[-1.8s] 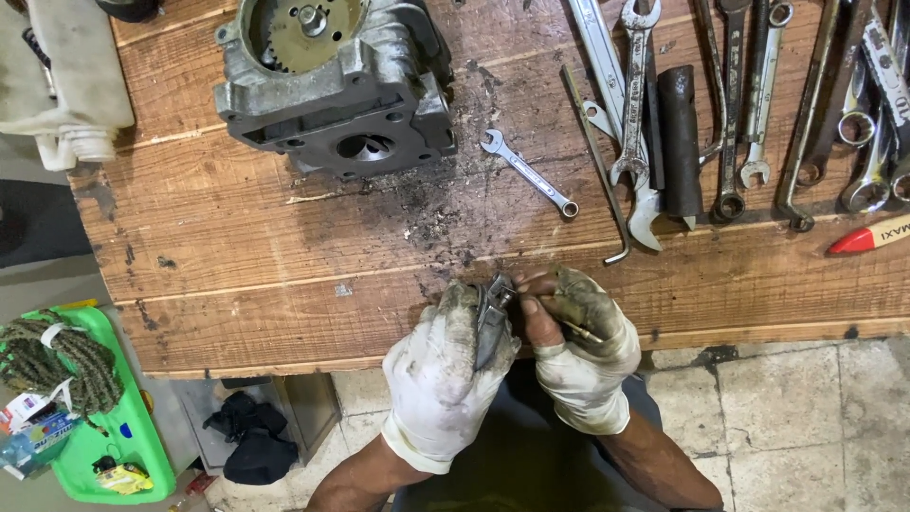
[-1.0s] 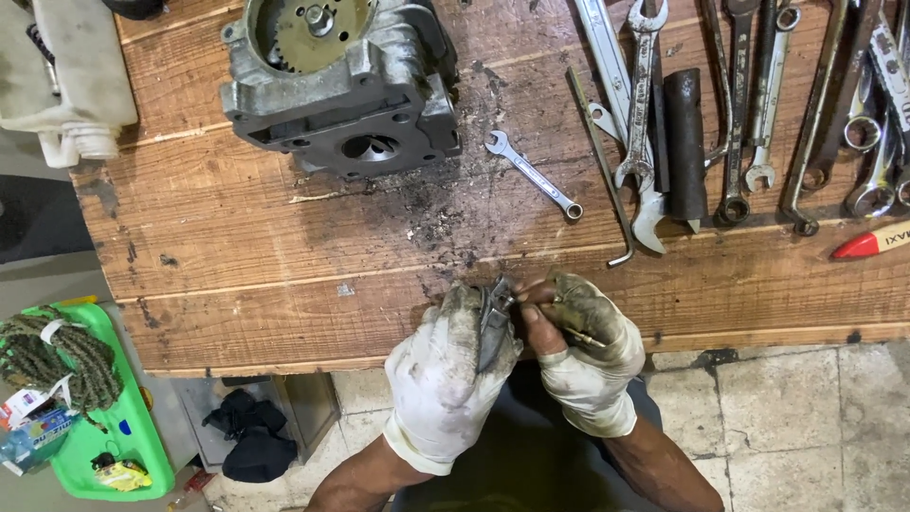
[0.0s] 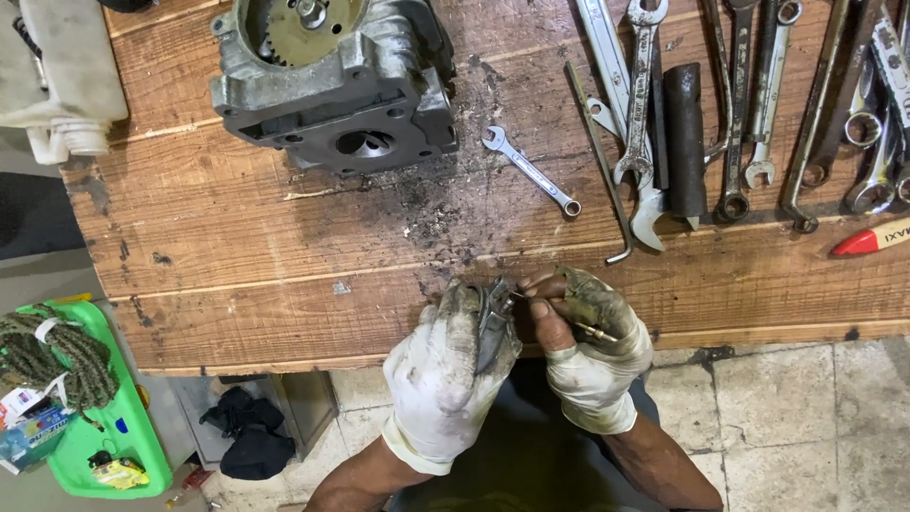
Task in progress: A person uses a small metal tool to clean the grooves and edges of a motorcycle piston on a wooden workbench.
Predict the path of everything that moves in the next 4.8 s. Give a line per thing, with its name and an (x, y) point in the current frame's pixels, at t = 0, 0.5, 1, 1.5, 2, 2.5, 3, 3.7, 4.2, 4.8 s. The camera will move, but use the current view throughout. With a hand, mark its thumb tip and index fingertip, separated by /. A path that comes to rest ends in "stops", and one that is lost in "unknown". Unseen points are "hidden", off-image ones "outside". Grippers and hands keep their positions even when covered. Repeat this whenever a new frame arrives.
grey metal piston-like part: (493, 324) (495, 329) (491, 342) (485, 350) (482, 347) stops
thin metal pick tool: (567, 317) (566, 327) (556, 342) (577, 326) (576, 312) (572, 320) (568, 328) stops
left hand: (513, 333)/(462, 317) (508, 334)/(465, 306) (513, 341)/(473, 304) (516, 358)/(475, 306) (519, 371)/(471, 292) (517, 365)/(480, 298) (510, 349)/(487, 298) (516, 350)/(487, 301) stops
right hand: (540, 308)/(555, 310) (537, 315)/(548, 316) (533, 330)/(546, 325) (553, 322)/(597, 317) (556, 313)/(575, 309) (566, 307)/(551, 288) (538, 324)/(555, 316) (537, 327)/(550, 323) (538, 321)/(551, 319) (540, 321)/(559, 316)

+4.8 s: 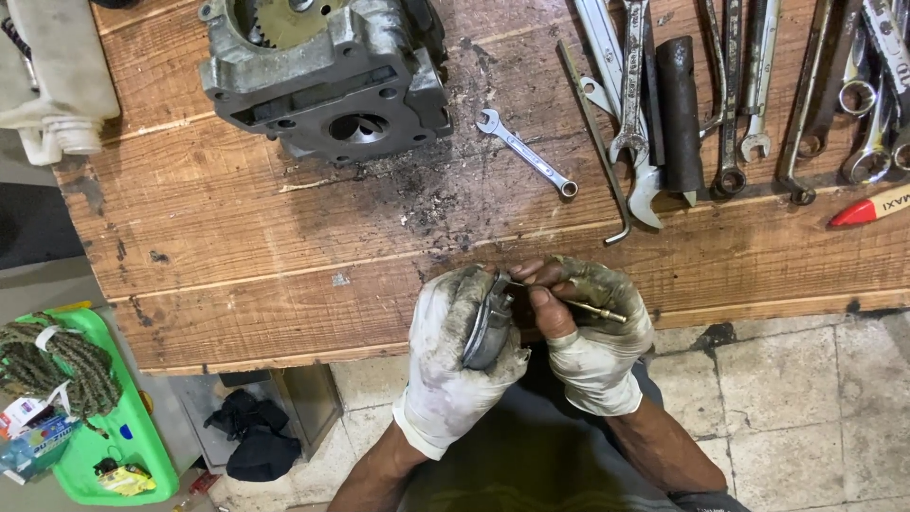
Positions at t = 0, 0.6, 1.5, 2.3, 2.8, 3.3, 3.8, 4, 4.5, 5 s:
grey metal piston-like part: (488, 321) (486, 323) (487, 322) (480, 325) (482, 332) (478, 317) (474, 301) stops
thin metal pick tool: (567, 302) (562, 314) (562, 312) (556, 314) (572, 320) (606, 315) (555, 286) stops
left hand: (520, 332)/(486, 277) (516, 330)/(490, 278) (514, 327)/(487, 280) (513, 326)/(486, 280) (512, 340)/(486, 285) (509, 327)/(530, 334) (500, 305)/(481, 251) (509, 308)/(482, 250) stops
right hand: (540, 298)/(560, 293) (526, 304)/(539, 305) (526, 305)/(545, 305) (520, 302)/(535, 304) (540, 312)/(557, 306) (584, 306)/(596, 307) (525, 282)/(539, 277) (525, 281)/(539, 275) (526, 279)/(544, 273) (531, 276)/(548, 275)

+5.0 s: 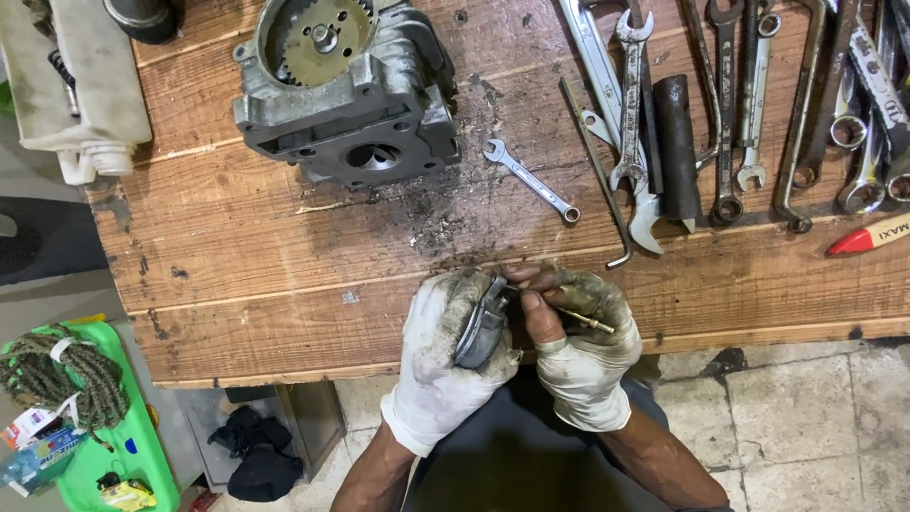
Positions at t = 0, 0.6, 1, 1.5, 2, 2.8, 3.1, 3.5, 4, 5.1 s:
grey metal piston-like part: (482, 323) (481, 323) (480, 322) (482, 322) (481, 323) (476, 222) (470, 222) (472, 225) stops
thin metal pick tool: (560, 310) (554, 316) (556, 313) (557, 312) (556, 314) (557, 201) (554, 198) (552, 204) (550, 205) (560, 194)
left hand: (513, 329)/(486, 279) (513, 327)/(486, 277) (514, 330)/(487, 277) (508, 328)/(482, 275) (513, 327)/(488, 279) (507, 242)/(492, 181) (523, 233)/(503, 165) (524, 228)/(505, 165) (516, 235)/(497, 171) (503, 240)/(487, 191)
right hand: (532, 300)/(548, 299) (521, 305)/(536, 307) (519, 306)/(538, 308) (523, 304)/(539, 307) (524, 306)/(540, 310) (505, 187)/(525, 182) (496, 187)/(515, 184) (501, 199)/(515, 186) (496, 201)/(513, 190) (507, 182)/(528, 183)

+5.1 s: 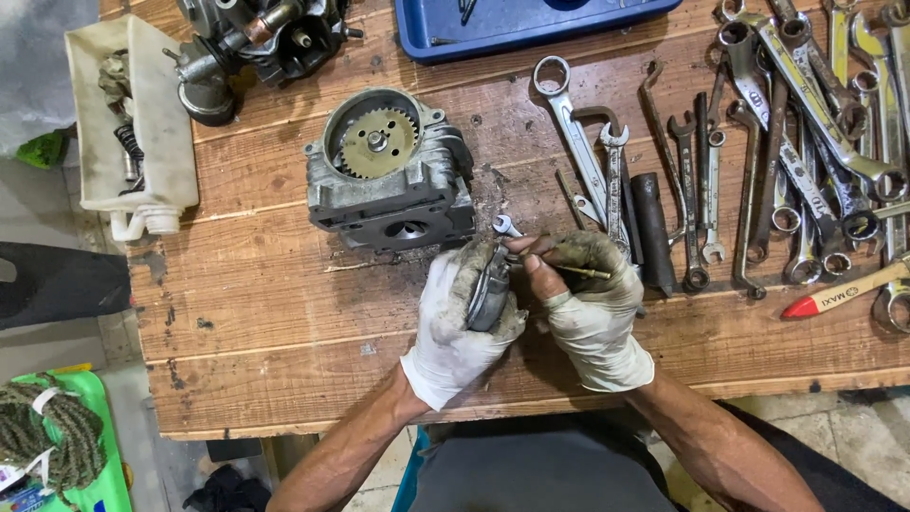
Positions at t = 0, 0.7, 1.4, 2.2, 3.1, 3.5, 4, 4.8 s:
right hand: (518, 255)/(535, 256) (517, 256)/(529, 254) (515, 259)/(530, 260) (514, 257)/(527, 255) (507, 263)/(521, 262) (502, 265)/(517, 257) (518, 261)/(531, 257) (520, 264)/(533, 262)

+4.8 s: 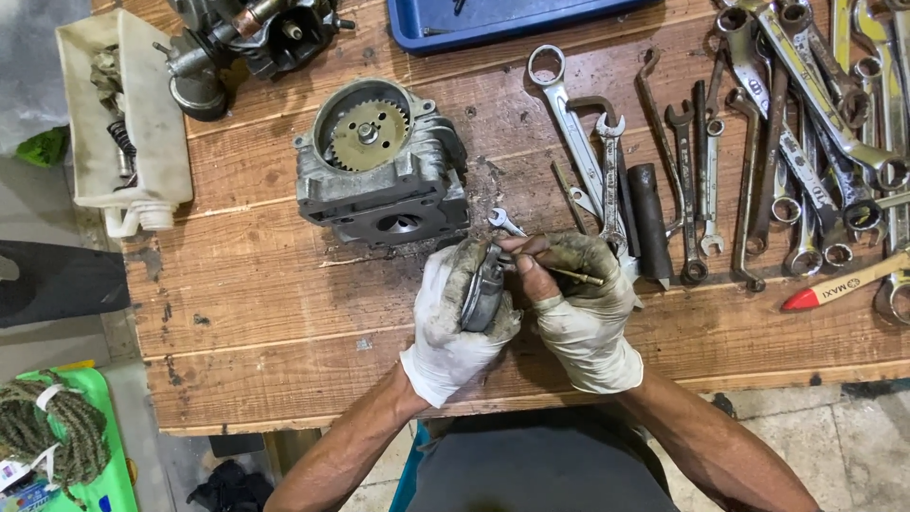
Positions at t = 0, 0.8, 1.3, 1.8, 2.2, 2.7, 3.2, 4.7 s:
grey metal piston-like part: (483, 289) (482, 290) (480, 291) (482, 290) (480, 291) (478, 292) (481, 292) (473, 335)
thin metal pick tool: (556, 270) (549, 276) (547, 278) (547, 273) (543, 277) (542, 273) (548, 268) (563, 306)
left hand: (508, 293)/(490, 252) (521, 283)/(502, 244) (520, 281)/(498, 245) (524, 282)/(502, 245) (519, 283)/(502, 249) (517, 287)/(498, 246) (517, 288)/(501, 248) (505, 349)/(488, 295)
right hand: (514, 256)/(526, 255) (509, 263)/(525, 259) (507, 263)/(522, 259) (501, 261)/(516, 257) (494, 263)/(508, 259) (492, 262)/(509, 253) (500, 259)/(512, 255) (531, 301)/(552, 301)

